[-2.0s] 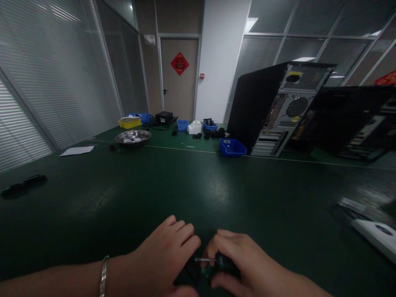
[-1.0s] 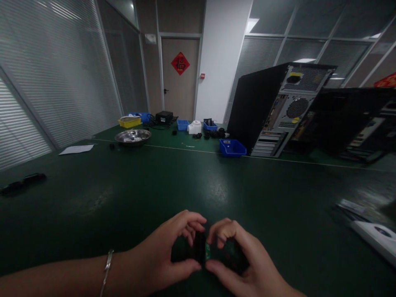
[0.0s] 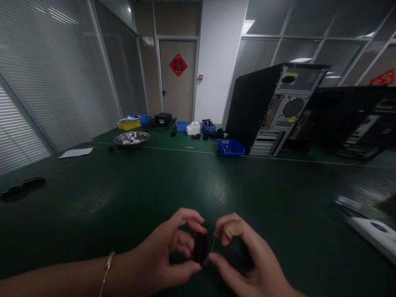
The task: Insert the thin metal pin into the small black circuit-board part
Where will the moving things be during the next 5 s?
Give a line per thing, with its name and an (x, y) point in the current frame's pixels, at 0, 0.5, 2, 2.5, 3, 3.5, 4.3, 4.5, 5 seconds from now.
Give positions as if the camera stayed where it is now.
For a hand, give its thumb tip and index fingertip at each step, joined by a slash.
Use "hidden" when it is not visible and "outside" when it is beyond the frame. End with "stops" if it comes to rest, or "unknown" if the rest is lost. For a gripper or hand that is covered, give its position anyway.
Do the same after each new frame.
small screwdriver with dark green handle: (238, 249) (226, 253) (216, 264) (224, 245) (219, 236) (221, 247) (224, 250) (224, 249) (215, 250)
small black plastic housing: (200, 247) (199, 251) (166, 176) (140, 162) (188, 220) (189, 231) (191, 231) (191, 230) (190, 223)
small green circuit board: (213, 245) (204, 251) hidden hidden (184, 217) (187, 228) (190, 229) (189, 228) (190, 220)
left hand: (199, 273)/(204, 225) (198, 280)/(204, 229) (166, 179)/(171, 177) (139, 165)/(145, 161) (189, 222)/(197, 213) (192, 238)/(201, 230) (195, 241)/(203, 231) (194, 240)/(202, 230) (189, 231)/(196, 220)
right hand: (218, 256)/(226, 251) (211, 263)/(214, 255) (213, 267)/(207, 263) (217, 250)/(211, 246) (215, 244)/(204, 223) (213, 247)/(195, 230) (211, 250)/(195, 230) (212, 250)/(196, 231) (209, 256)/(193, 231)

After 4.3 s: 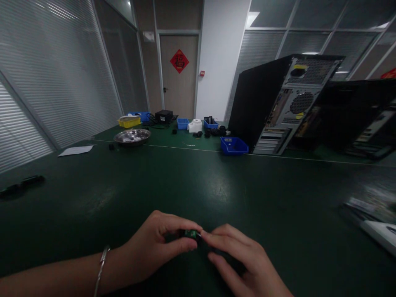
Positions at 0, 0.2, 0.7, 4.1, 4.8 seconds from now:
small screwdriver with dark green handle: (229, 258) (229, 258) (219, 259) (221, 253) (232, 250)
small black plastic housing: (192, 236) (192, 236) (191, 228) (190, 253) (198, 247)
small green circuit board: (191, 233) (191, 233) (191, 224) (205, 258) (206, 245)
left hand: (197, 248)/(205, 236) (196, 246)/(205, 235) (191, 237)/(198, 225) (195, 285)/(199, 254) (209, 287)/(204, 242)
right hand: (215, 257)/(197, 236) (215, 258)/(198, 236) (213, 265)/(194, 237) (213, 268)/(212, 254) (216, 256)/(221, 251)

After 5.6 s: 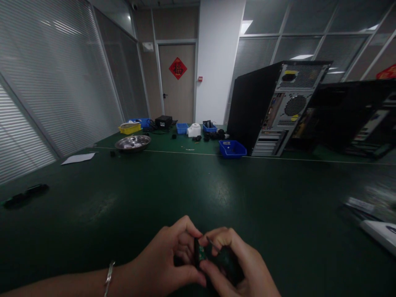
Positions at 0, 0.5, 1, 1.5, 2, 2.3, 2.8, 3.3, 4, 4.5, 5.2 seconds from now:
small screwdriver with dark green handle: (225, 257) (223, 260) (232, 253) (224, 242) (222, 249) (222, 251) (224, 256) (224, 257) (224, 257) (224, 259) (216, 253)
small black plastic housing: (197, 252) (199, 240) (143, 171) (180, 204) (187, 228) (187, 232) (189, 237) (190, 237) (189, 235) (189, 236) (193, 229)
small green circuit board: (202, 253) hidden hidden hidden (186, 228) (188, 231) (189, 235) (189, 236) (189, 233) (189, 235) (192, 225)
left hand: (210, 293)/(204, 248) (204, 245)/(209, 237) (142, 172)/(147, 166) (180, 201)/(189, 201) (190, 237)/(198, 229) (191, 241)/(198, 231) (191, 244)/(200, 233) (193, 245)/(201, 235) (193, 243)/(200, 234) (194, 246)/(201, 237) (192, 243)/(201, 225)
right hand: (209, 262)/(214, 260) (208, 266)/(209, 261) (219, 258)/(217, 252) (218, 247)/(212, 234) (213, 251)/(196, 231) (214, 251)/(196, 233) (215, 252)/(194, 235) (213, 257)/(194, 237) (212, 255)/(193, 237) (211, 258)/(193, 240) (210, 260)/(193, 237)

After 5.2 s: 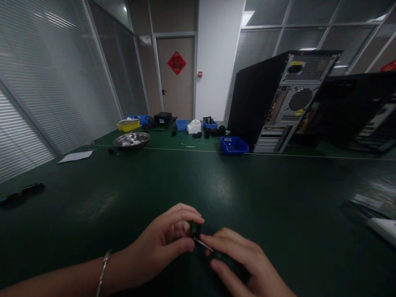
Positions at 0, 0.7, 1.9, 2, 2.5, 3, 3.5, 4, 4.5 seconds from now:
small screwdriver with dark green handle: (222, 257) (223, 252) (230, 257) (230, 258) (232, 251) (228, 247) (226, 248) (224, 253) (224, 251)
small black plastic housing: (196, 231) (192, 229) (197, 240) (198, 241) (195, 236) (192, 250) (189, 266) (189, 252) (193, 262)
small green circuit board: (194, 227) (193, 225) (197, 238) (197, 238) (195, 233) (196, 247) (197, 261) (197, 261) (201, 261)
left hand: (195, 247)/(204, 226) (192, 241)/(197, 218) (195, 244)/(198, 235) (194, 244)/(197, 235) (193, 238)/(196, 231) (197, 265)/(202, 272) outside/(198, 257) (200, 285)/(197, 249) outside/(210, 255)
right hand: (215, 264)/(197, 241) (217, 257)/(200, 235) (218, 258)/(199, 235) (219, 258)/(200, 234) (223, 252)/(205, 228) (223, 252)/(207, 229) (219, 253)/(206, 241) (219, 263)/(213, 255) (223, 259)/(213, 253)

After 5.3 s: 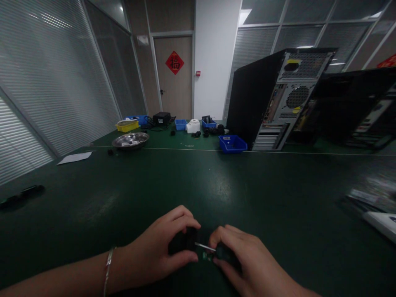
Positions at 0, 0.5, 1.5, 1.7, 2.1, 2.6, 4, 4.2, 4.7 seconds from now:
small screwdriver with dark green handle: (222, 252) (219, 259) (228, 253) (228, 255) (223, 257) (222, 264) (225, 238) (221, 242) (226, 254)
small black plastic housing: (190, 239) (191, 232) (200, 248) (200, 248) (200, 250) (203, 242) (189, 223) (190, 226) (191, 234)
small green circuit board: (207, 256) (207, 254) (207, 249) (207, 250) hidden hidden (184, 221) (187, 223) (190, 232)
left hand: (194, 259)/(204, 236) (191, 250)/(204, 220) (211, 284)/(205, 242) (211, 279)/(204, 240) (207, 273)/(203, 242) (211, 257)/(212, 244) (191, 230)/(199, 217) (192, 232)/(198, 226) (195, 242)/(202, 232)
right hand: (223, 263)/(211, 258) (222, 272)/(210, 264) (211, 260)/(214, 254) (212, 260)/(213, 257) (212, 262)/(212, 260) (213, 265)/(211, 266) (217, 242)/(209, 228) (217, 249)/(202, 232) (217, 254)/(198, 239)

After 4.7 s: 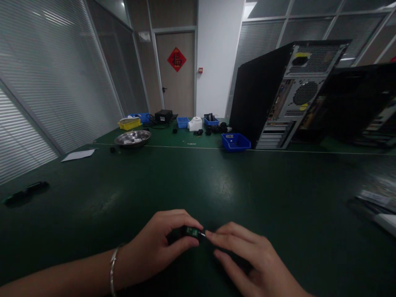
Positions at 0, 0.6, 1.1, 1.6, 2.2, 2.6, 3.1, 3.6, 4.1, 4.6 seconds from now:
small screwdriver with dark green handle: (230, 256) (230, 257) (230, 257) (226, 247) (225, 255) (226, 255) (231, 254) stops
small black plastic housing: (194, 234) (197, 239) (199, 240) (200, 242) (197, 239) (197, 233) (198, 232) (200, 234) (200, 233) (197, 231)
small green circuit board: (192, 232) (195, 235) (196, 235) (197, 240) (199, 234) (197, 230) (198, 230) (199, 232) (200, 230) hidden
left hand: (198, 243)/(205, 232) (200, 246)/(208, 240) (202, 246)/(209, 239) (200, 250)/(210, 242) (195, 235)/(205, 228) (200, 243)/(208, 230) (198, 241)/(205, 228) (196, 237)/(205, 231) (196, 234)/(203, 228) (194, 224)/(200, 225)
right hand: (221, 255)/(201, 239) (220, 258)/(201, 243) (219, 258)/(201, 241) (221, 256)/(207, 236) (219, 264)/(204, 251) (221, 264)/(202, 249) (224, 255)/(203, 236) (223, 255)/(203, 237) (224, 254)/(205, 233) (224, 254)/(205, 233)

